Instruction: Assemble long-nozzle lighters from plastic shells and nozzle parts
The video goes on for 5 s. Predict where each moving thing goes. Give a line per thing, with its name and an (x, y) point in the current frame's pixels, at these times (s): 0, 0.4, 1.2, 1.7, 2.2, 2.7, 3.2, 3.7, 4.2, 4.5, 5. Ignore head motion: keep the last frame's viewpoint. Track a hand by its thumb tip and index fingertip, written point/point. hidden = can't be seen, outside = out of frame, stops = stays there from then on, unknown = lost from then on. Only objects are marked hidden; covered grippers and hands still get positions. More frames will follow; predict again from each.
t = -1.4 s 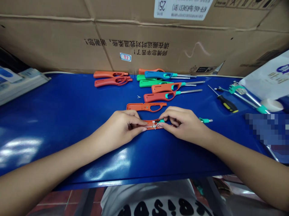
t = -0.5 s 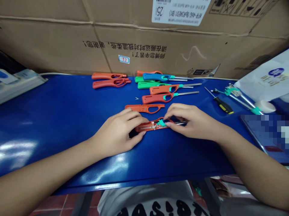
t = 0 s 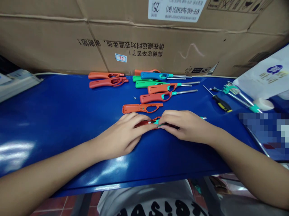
left hand: (142, 133)/(158, 127) (141, 132)/(157, 128) (138, 134)/(159, 127) (138, 134)/(159, 128) (141, 131)/(157, 130) (143, 129)/(149, 125) (141, 125)/(149, 125) (140, 121)/(144, 120) (143, 124)/(145, 122) (142, 124)/(146, 125) (140, 125)/(148, 125)
right hand: (162, 127)/(159, 128) (166, 126)/(162, 129) (166, 126)/(165, 130) (164, 126)/(164, 130) (165, 127)/(164, 129) (164, 126)/(166, 127) (165, 125)/(168, 126) (166, 123)/(168, 125) (166, 123)/(169, 124) (164, 123)/(168, 125) (162, 123)/(168, 124)

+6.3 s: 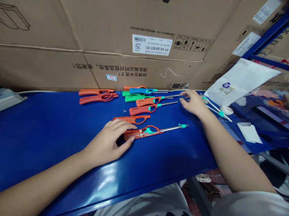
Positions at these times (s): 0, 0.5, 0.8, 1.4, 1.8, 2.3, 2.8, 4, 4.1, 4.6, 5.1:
orange lighter half-shell cover: (131, 119) (132, 120) (138, 122) (142, 130) (145, 129) (145, 131) (143, 132) stops
left hand: (131, 137)/(136, 129) (123, 125)/(124, 123) (129, 128)/(129, 125) (133, 131)/(135, 126) (136, 139)/(138, 128) (135, 138)/(137, 130) (134, 138)/(137, 130) (136, 141)/(137, 132) (135, 142)/(137, 133) (137, 142)/(138, 135) (136, 140)/(139, 131)
right hand: (180, 99)/(179, 97) (155, 123)/(149, 119) (154, 125)/(149, 117) (150, 137)/(147, 127) (151, 137)/(148, 126) (151, 138)/(147, 128) (150, 140)/(146, 129) (150, 138)/(143, 128) (149, 138)/(143, 128) (148, 139)/(143, 127) (148, 136)/(147, 132)

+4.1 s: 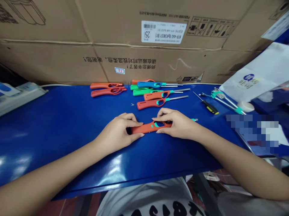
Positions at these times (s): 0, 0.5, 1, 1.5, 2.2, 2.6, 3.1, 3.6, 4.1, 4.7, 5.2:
orange lighter body with long metal nozzle: (154, 127) (153, 127) (151, 127) (151, 129) (152, 121) (152, 125) (152, 134) (151, 131) (149, 128) (149, 123) (148, 122)
orange lighter half-shell cover: (150, 127) (150, 127) (149, 126) (149, 128) (149, 121) (148, 124) (148, 133) (148, 131) (145, 128) (145, 123) (144, 122)
left hand: (142, 134)/(144, 126) (144, 135)/(145, 128) (143, 132)/(146, 124) (146, 134)/(149, 130) (141, 127)/(142, 125) (140, 118)/(143, 127) (147, 142)/(152, 136) (146, 138)/(151, 133) (143, 135)/(148, 129) (142, 131)/(145, 126) (139, 128)/(142, 123)
right hand: (156, 132)/(150, 121) (155, 133)/(150, 120) (155, 130)/(154, 126) (152, 132)/(152, 130) (161, 124)/(168, 124) (156, 131)/(152, 121) (154, 137)/(150, 136) (155, 133)/(153, 132) (161, 127)/(158, 129) (162, 122)/(167, 124) (159, 125)/(160, 121)

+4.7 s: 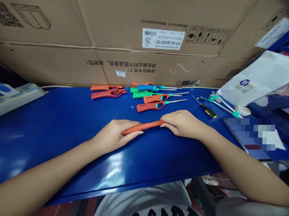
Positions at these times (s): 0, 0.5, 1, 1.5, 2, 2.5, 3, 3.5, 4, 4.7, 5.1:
orange lighter body with long metal nozzle: (148, 125) (147, 125) (143, 116) (147, 120) (148, 121) (150, 120) (155, 123) (149, 125) (149, 125) (157, 122) (155, 122)
orange lighter half-shell cover: (144, 125) (143, 125) (139, 117) (143, 120) (143, 121) (146, 120) (152, 123) (146, 125) (146, 126) (152, 123) (151, 122)
black and yellow screwdriver: (205, 109) (205, 109) (205, 109) (205, 109) (205, 109) (204, 104) (163, 110) (148, 117) (149, 118) (168, 102) (161, 111)
small silver screw: (132, 107) (132, 107) (132, 107) (132, 107) (132, 107) (132, 107) (132, 107) (130, 108) (130, 108) (139, 108) (137, 126)
left hand: (142, 134)/(144, 129) (139, 130)/(142, 126) (135, 124)/(137, 116) (136, 125)/(140, 117) (137, 126)/(139, 118) (136, 124)/(137, 118) (140, 130)/(143, 122) (141, 132)/(145, 123) (141, 132)/(144, 122) (141, 130)/(143, 120) (141, 129)/(142, 126)
right hand: (161, 125)/(166, 127) (159, 128)/(160, 124) (173, 110)/(171, 110) (182, 112)/(179, 113) (195, 106)/(193, 103) (204, 108)/(204, 105) (161, 111)/(158, 107) (153, 120)/(149, 115) (153, 119)/(150, 114) (175, 98)/(174, 100) (168, 104)/(167, 109)

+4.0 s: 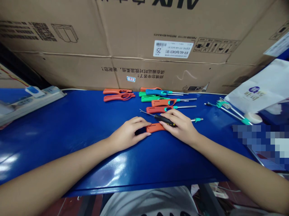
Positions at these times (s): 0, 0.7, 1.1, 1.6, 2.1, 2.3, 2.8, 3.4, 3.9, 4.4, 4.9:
orange lighter body with long metal nozzle: (160, 127) (168, 125) (167, 124) (167, 124) (166, 124) (166, 126) (170, 127) (168, 128) (167, 127) (167, 131) (167, 131)
orange lighter half-shell cover: (158, 127) (164, 124) (164, 124) (163, 124) (163, 124) (162, 126) (167, 129) (166, 128) (163, 127) (164, 131) (165, 130)
black and yellow screwdriver: (163, 120) (185, 105) (178, 113) (178, 113) (177, 115) hidden (169, 125) hidden hidden hidden hidden
small silver screw: (141, 110) (150, 111) (147, 128) (148, 127) (149, 129) (150, 131) (151, 137) (153, 136) (154, 127) (153, 132) (153, 131)
left hand: (150, 134)/(153, 125) (150, 131)/(152, 123) (151, 131)/(151, 128) (149, 129)/(151, 130) (150, 131)/(150, 131) (152, 135)/(151, 134) (153, 140)/(151, 140) (153, 139)/(153, 134) (151, 136)/(153, 125) (153, 137)/(154, 131) (152, 134)/(154, 134)
right hand: (162, 122)/(159, 117) (185, 102)/(184, 104) (177, 108)/(175, 113) (178, 108)/(177, 113) (175, 112)/(175, 114) (170, 115)/(172, 111) (158, 131)/(153, 116) (167, 120)/(167, 101) (167, 113)/(174, 92) (165, 117)/(172, 97) (167, 117)/(176, 96)

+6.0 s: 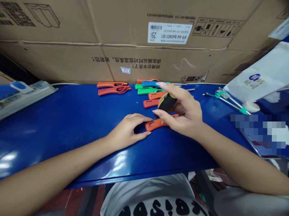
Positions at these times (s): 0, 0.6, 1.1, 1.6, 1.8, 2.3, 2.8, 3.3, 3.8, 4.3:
black and yellow screwdriver: (164, 106) (161, 107) (160, 109) (166, 111) (160, 108) (159, 111) (168, 115) (163, 115) (161, 113) (164, 114)
left hand: (150, 133)/(153, 121) (150, 133)/(153, 123) (150, 133)/(152, 124) (150, 133)/(153, 124) (151, 136)/(153, 125) (151, 137)/(154, 127) stops
right hand: (155, 116)/(159, 87) (153, 116)/(154, 89) (152, 117)/(152, 97) (154, 117)/(154, 98) (166, 106)/(152, 88) (162, 112)/(154, 99) (163, 116)/(156, 104) (167, 119)/(151, 98) (164, 114)/(153, 102) (162, 117)/(151, 102)

